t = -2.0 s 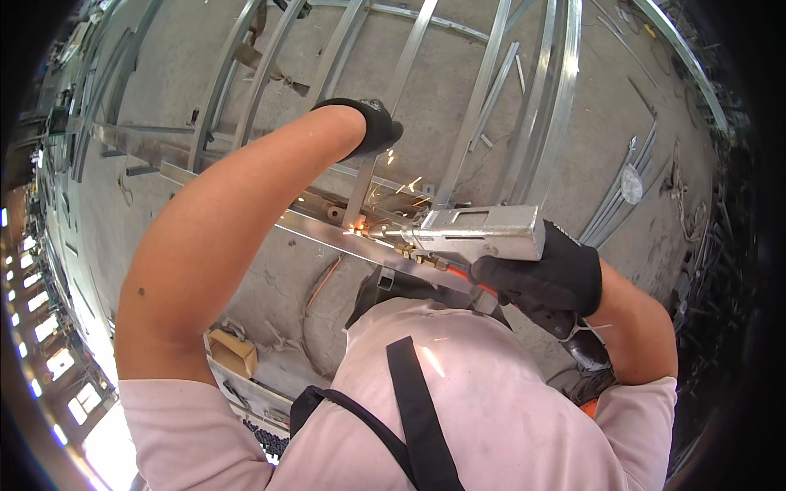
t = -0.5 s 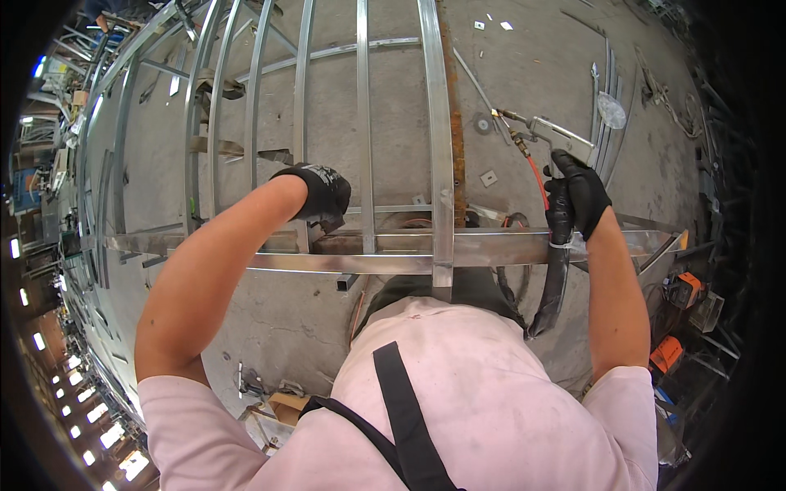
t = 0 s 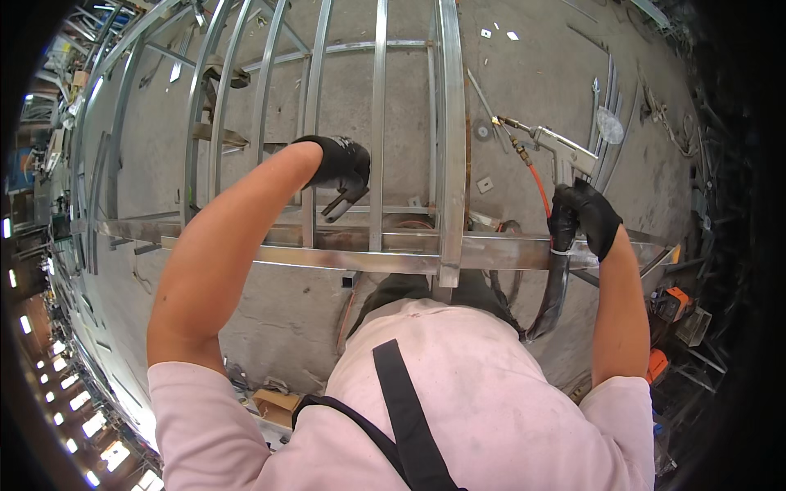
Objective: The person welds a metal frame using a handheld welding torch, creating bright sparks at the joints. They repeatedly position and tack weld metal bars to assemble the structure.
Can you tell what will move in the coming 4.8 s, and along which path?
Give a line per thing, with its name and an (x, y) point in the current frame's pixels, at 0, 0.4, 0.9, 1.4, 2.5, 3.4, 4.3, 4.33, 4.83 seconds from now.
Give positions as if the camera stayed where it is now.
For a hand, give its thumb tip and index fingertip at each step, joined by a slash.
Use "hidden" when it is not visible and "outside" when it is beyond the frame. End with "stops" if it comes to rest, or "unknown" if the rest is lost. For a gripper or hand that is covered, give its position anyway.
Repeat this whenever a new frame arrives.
handheld welding torch: (562, 152) (561, 147) (552, 145) (552, 145) (552, 145) (552, 145) (525, 188) (523, 191) (548, 80)
small metal spacer bracket: (340, 205) (350, 192) (397, 235) hidden (390, 245) (384, 244) (376, 242) stops
left hand: (351, 195)/(346, 195) (351, 175)/(351, 168) (400, 213)/(408, 201) (390, 167)/(369, 164) (397, 168)/(380, 168) (392, 165)/(378, 166) (392, 169)/(381, 173) (393, 169)/(381, 174) (394, 166)/(375, 166)
right hand: (558, 189)/(558, 194) (552, 200)/(555, 189) (417, 233)/(414, 167) (414, 210)/(410, 193) (424, 249)/(422, 238) (409, 247)/(405, 233) (512, 169)/(514, 190) (511, 170)/(513, 192) (565, 130)/(562, 127)

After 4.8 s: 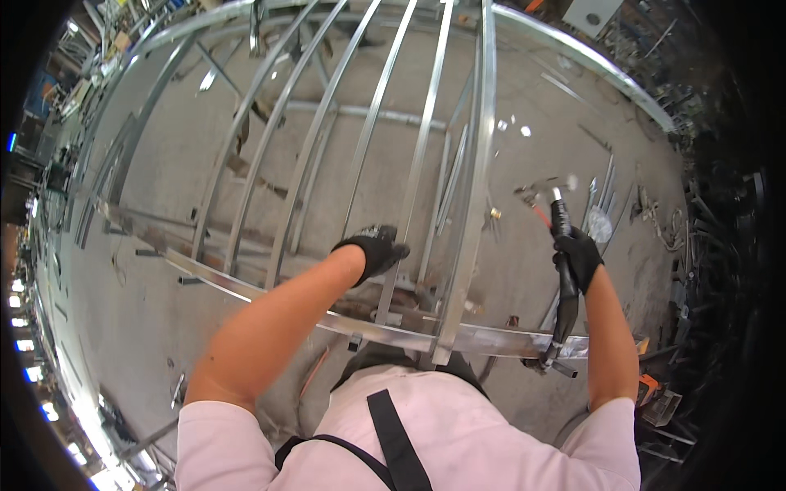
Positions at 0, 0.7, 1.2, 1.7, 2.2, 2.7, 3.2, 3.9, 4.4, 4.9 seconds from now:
handheld welding torch: (553, 191) (695, 269) (571, 205) (538, 279) (471, 300) (466, 299) (466, 301) (472, 304) (474, 305) (482, 309)
right hand: (558, 239)/(556, 235) (692, 295)/(675, 271) (579, 239)/(556, 252) (529, 312)/(522, 288) (468, 325)/(454, 310) (465, 326)/(451, 311) (465, 327)/(451, 312) (470, 330)/(454, 312) (472, 329)/(458, 316) (483, 336)/(470, 319)

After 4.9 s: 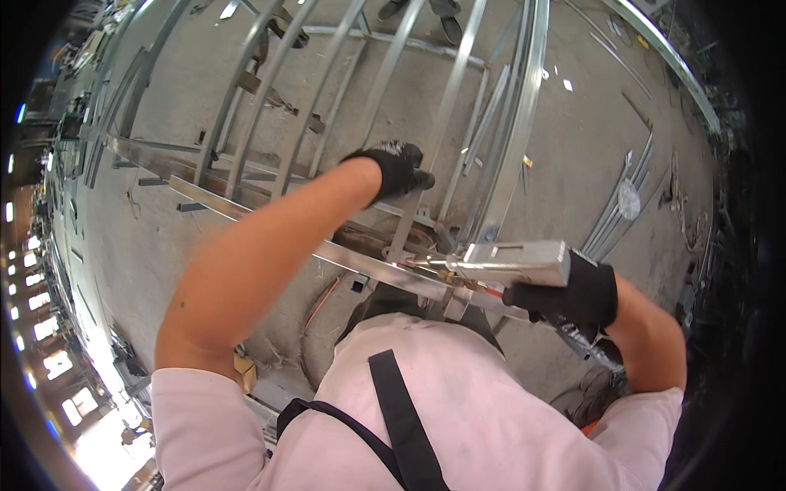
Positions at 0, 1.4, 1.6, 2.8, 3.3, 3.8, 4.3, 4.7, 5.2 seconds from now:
handheld welding torch: (511, 264) (574, 355) (570, 356) (553, 425) (555, 407) (546, 398) (559, 381) (462, 302) (215, 141)
barred metal frame: (373, 98) outside outside (337, 37) (359, 63) (353, 108) (346, 117) (305, 67) (305, 67)
left hand: (432, 186)/(409, 165) (236, 157)/(244, 167) (117, 163)/(135, 150) (240, 199)/(248, 176) (269, 223)/(275, 192) (264, 237)/(266, 201) (267, 241)/(262, 199) (144, 178)/(134, 171) (157, 166)/(152, 161)
right hand: (510, 298)/(497, 274) (556, 373)/(557, 358) (550, 374)/(555, 356) (528, 430)/(529, 417) (530, 407)/(531, 393) (521, 401)/(517, 384) (533, 392)/(527, 366) (417, 335)/(442, 300) (202, 171)/(223, 166)

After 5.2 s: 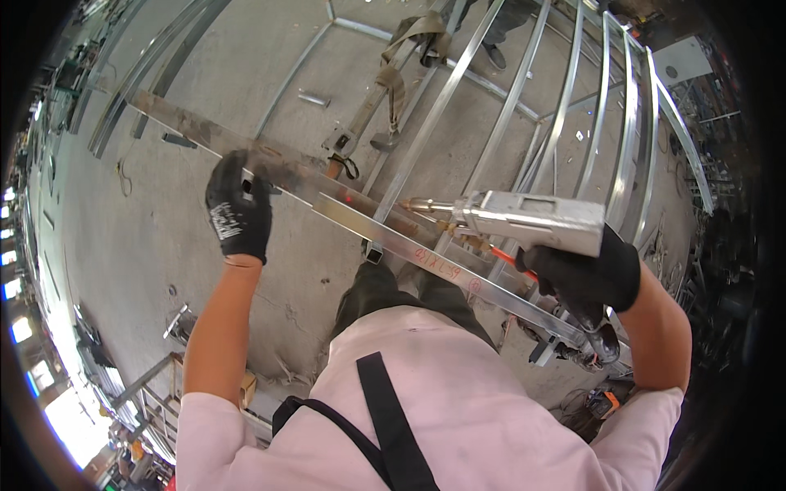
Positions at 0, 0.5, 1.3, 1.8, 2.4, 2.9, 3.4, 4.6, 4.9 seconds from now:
handheld welding torch: (533, 222) (490, 197) (485, 206) (484, 207) (488, 211) (493, 216) (543, 253) stops
left hand: (261, 168)/(245, 155) (245, 142)/(248, 148) (242, 147)/(247, 148) (240, 145)/(248, 148) (240, 147)/(247, 149) (239, 146)/(245, 148) (238, 146)/(243, 148) (231, 148)/(235, 149) (226, 148)/(233, 149)
right hand: (531, 261)/(523, 250) (499, 231)/(491, 230) (489, 239)/(471, 224) (489, 237)/(470, 226) (491, 243)/(472, 230) (497, 249)/(476, 235) (545, 284)/(527, 266) stops

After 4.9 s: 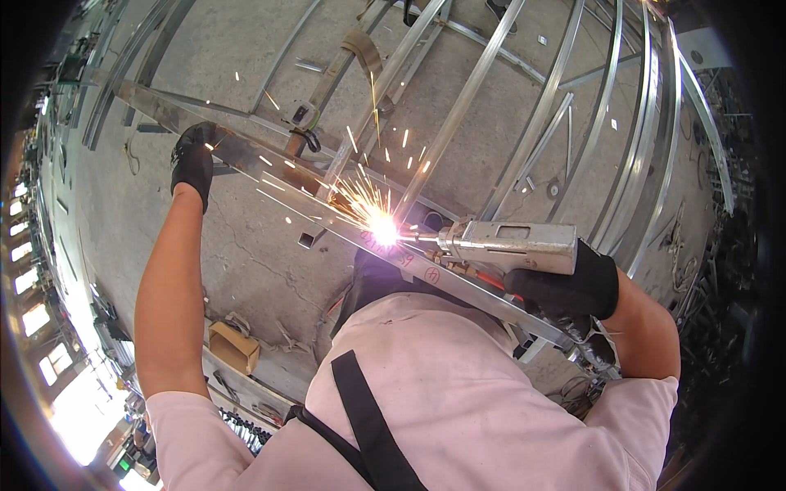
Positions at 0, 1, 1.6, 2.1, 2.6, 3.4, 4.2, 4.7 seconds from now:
handheld welding torch: (511, 247) (519, 252) (583, 290) (563, 282) (563, 282) (568, 284) (569, 289) (604, 311)
right hand: (510, 281)/(488, 247) (518, 290)/(499, 254) (577, 325)/(567, 296) (561, 316)/(543, 288) (561, 316)/(542, 291) (563, 316)/(542, 291) (566, 320)/(548, 294) (599, 339)/(588, 310)

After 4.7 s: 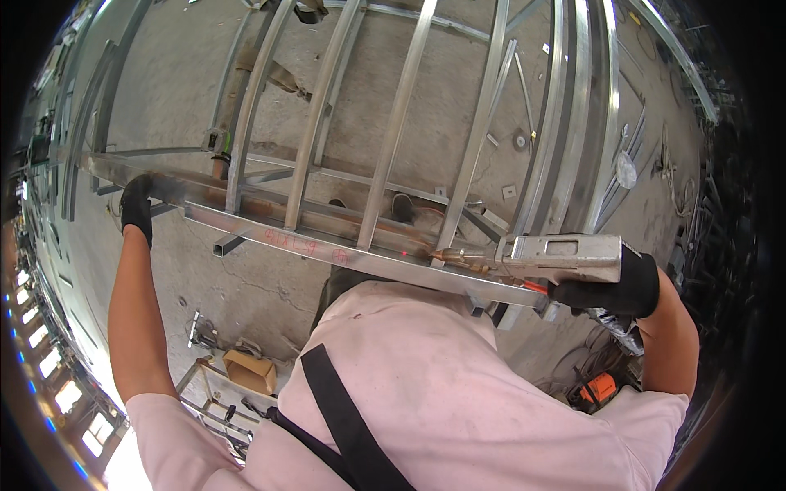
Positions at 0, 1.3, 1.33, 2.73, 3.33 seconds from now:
handheld welding torch: (560, 258) (554, 260) (554, 260) (567, 268) (619, 322)
left hand: (142, 179)/(148, 173) (138, 180)/(145, 176) (138, 179)/(145, 176) (137, 178)/(145, 176) (147, 163)/(150, 167)
right hand: (557, 295)/(541, 261) (557, 301)/(538, 268) (557, 301)/(538, 267) (566, 305)/(549, 280) (599, 356)/(600, 317)

